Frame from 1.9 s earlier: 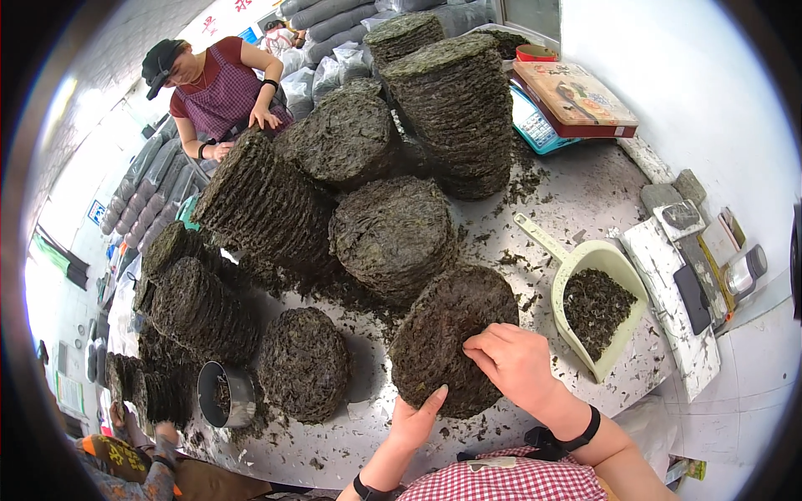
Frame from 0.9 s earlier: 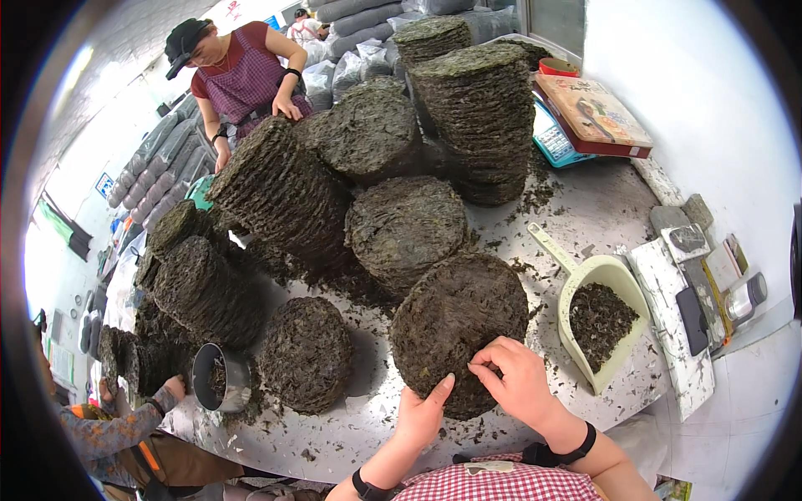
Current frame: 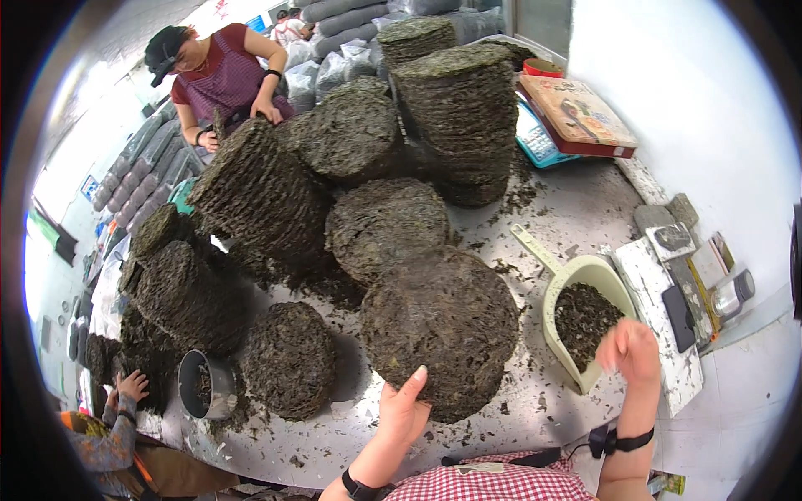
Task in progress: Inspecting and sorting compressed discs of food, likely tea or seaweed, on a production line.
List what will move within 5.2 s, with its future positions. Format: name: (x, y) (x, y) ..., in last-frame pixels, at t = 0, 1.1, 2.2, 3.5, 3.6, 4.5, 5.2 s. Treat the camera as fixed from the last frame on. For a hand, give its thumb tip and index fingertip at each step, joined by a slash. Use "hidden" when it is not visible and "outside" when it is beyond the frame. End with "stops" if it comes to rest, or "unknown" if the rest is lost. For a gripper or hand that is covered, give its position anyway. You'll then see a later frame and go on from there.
dark round seaweed disc: (439, 332) (441, 351) (461, 346) (445, 370) (448, 370) (443, 353) (282, 358)
left hand: (420, 372)/(413, 352) (398, 384)/(430, 362) (399, 387)/(386, 347) (416, 409)/(386, 379) (418, 411)/(389, 379) (391, 367)/(394, 359) (232, 393)/(222, 374)
right hand: (626, 342)/(619, 348) (506, 346)/(501, 324) (523, 362)/(520, 334) (490, 374)/(501, 343) (491, 372)/(501, 341) (497, 356)/(502, 329) (500, 361)/(510, 335)

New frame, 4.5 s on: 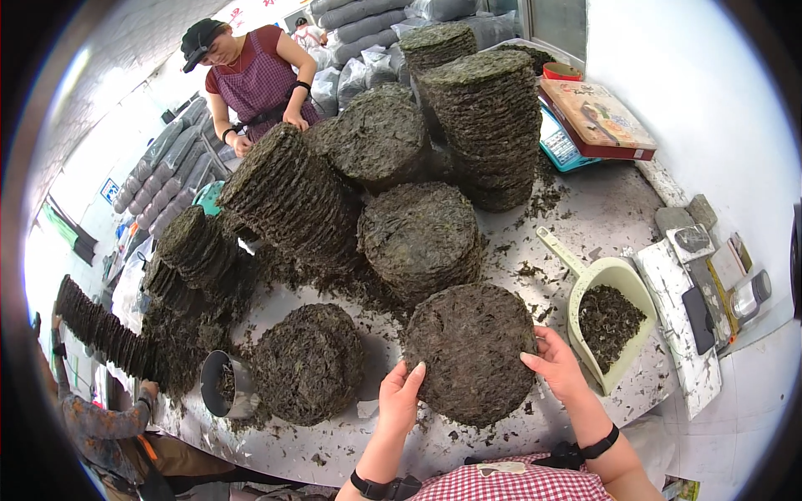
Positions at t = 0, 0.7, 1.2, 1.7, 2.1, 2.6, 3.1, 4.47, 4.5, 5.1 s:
dark round seaweed disc: (471, 353) (312, 356) (301, 367) stops
dark round seaweed disc with yellow flecks: hidden (476, 369) (476, 369) (483, 371) (487, 364) (402, 317) (408, 324) (414, 337) (412, 337) (448, 349)
dark ragged-edged seaweed disc: hidden hidden hidden hidden hidden (502, 357) (509, 348) (544, 314) (543, 312) (472, 343)
left hand: (420, 366)/(423, 358) (260, 390)/(250, 371) (463, 431)/(457, 391) (466, 431)/(476, 398) (462, 416)/(476, 387) (370, 370)/(365, 354) (364, 372)/(370, 353) (355, 383)/(367, 360) (358, 384)/(370, 361) (411, 384)/(413, 366)
right hand: (524, 356)/(529, 329) (526, 361)/(536, 335) (518, 372)/(533, 341) (536, 353)/(520, 346) (539, 356)/(522, 341) (540, 363)/(533, 340) (559, 356)/(551, 330) (575, 350)/(575, 322) (577, 349)/(577, 322) (530, 357)/(527, 323)

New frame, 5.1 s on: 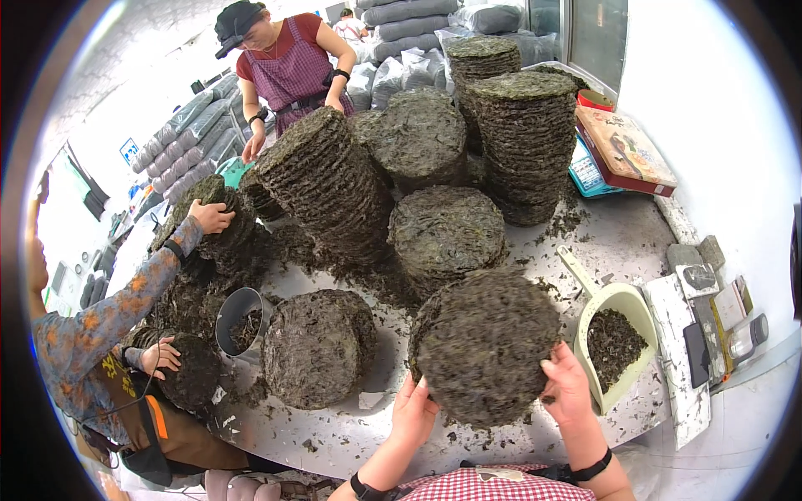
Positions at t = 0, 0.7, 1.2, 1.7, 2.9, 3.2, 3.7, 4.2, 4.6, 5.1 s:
dark round seaweed disc with yellow flecks: (464, 351) hidden hidden hidden hidden (461, 345) (472, 350) (484, 356) (487, 362) (480, 355)
dark ragged-edged seaweed disc: (489, 347) (486, 354) (482, 360) (487, 367) (490, 353) (584, 303) (463, 350) hidden hidden hidden
left hand: (423, 380)/(426, 363) (425, 399)/(428, 359) (430, 394)/(434, 368) (442, 410)/(448, 382) (429, 390)/(437, 368) (410, 368)/(421, 355) (414, 378)/(430, 360) (404, 374)/(425, 355) (441, 378)/(437, 357) (458, 392)/(449, 370)
right hand: (543, 367)/(543, 335) (536, 371)/(547, 340) (542, 364)/(551, 344) (497, 369)/(498, 362) (548, 355)/(548, 333) (626, 319)/(629, 299) (477, 416)/(475, 392) (532, 375)/(538, 343) (507, 376)/(512, 369) (477, 380)/(481, 375)

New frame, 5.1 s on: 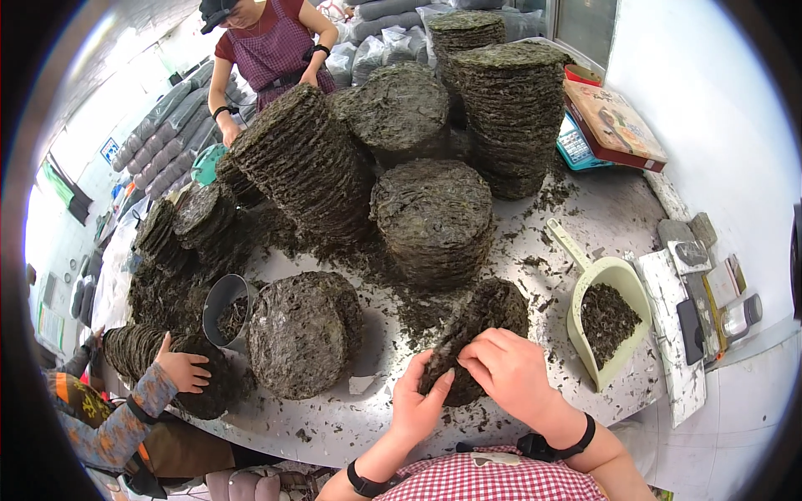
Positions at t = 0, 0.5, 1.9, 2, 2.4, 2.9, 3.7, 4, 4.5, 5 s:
dark round seaweed disc with yellow flecks: (471, 334) (475, 340) (464, 341) (472, 343) (480, 358) (471, 357) (493, 352) (494, 356) stops
left hand: (450, 374)/(440, 351) (420, 359)/(417, 340) (408, 370)/(401, 346) (415, 374)/(406, 347) (425, 358)/(407, 310) (445, 335)/(438, 331) (457, 334)/(449, 331) (468, 342)/(458, 338) stops
right hand: (470, 361)/(473, 355) (634, 314)/(634, 316) (604, 305)/(615, 284) (554, 332)/(569, 282) (512, 360)/(506, 307) (471, 351)/(473, 345) (624, 308)/(627, 297) (491, 356)/(494, 348) (495, 349)/(497, 342) (487, 349)/(487, 342)

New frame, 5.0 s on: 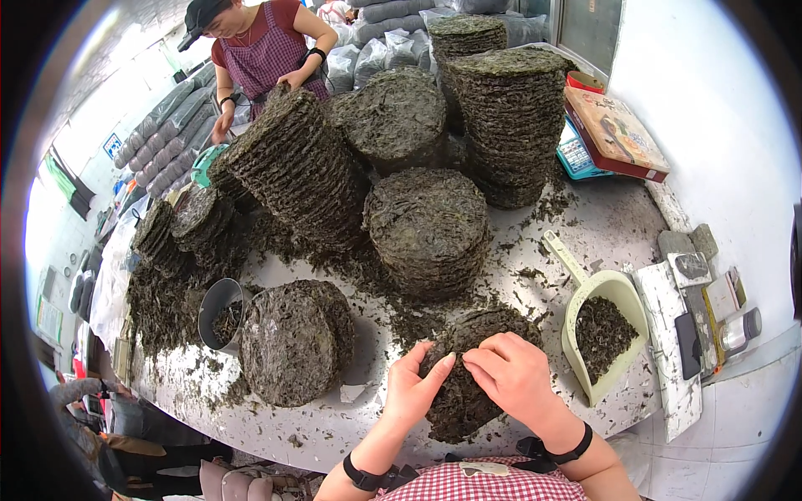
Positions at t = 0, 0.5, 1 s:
right hand: (474, 364)/(474, 358) (487, 357)/(492, 358) (478, 364)/(479, 359)

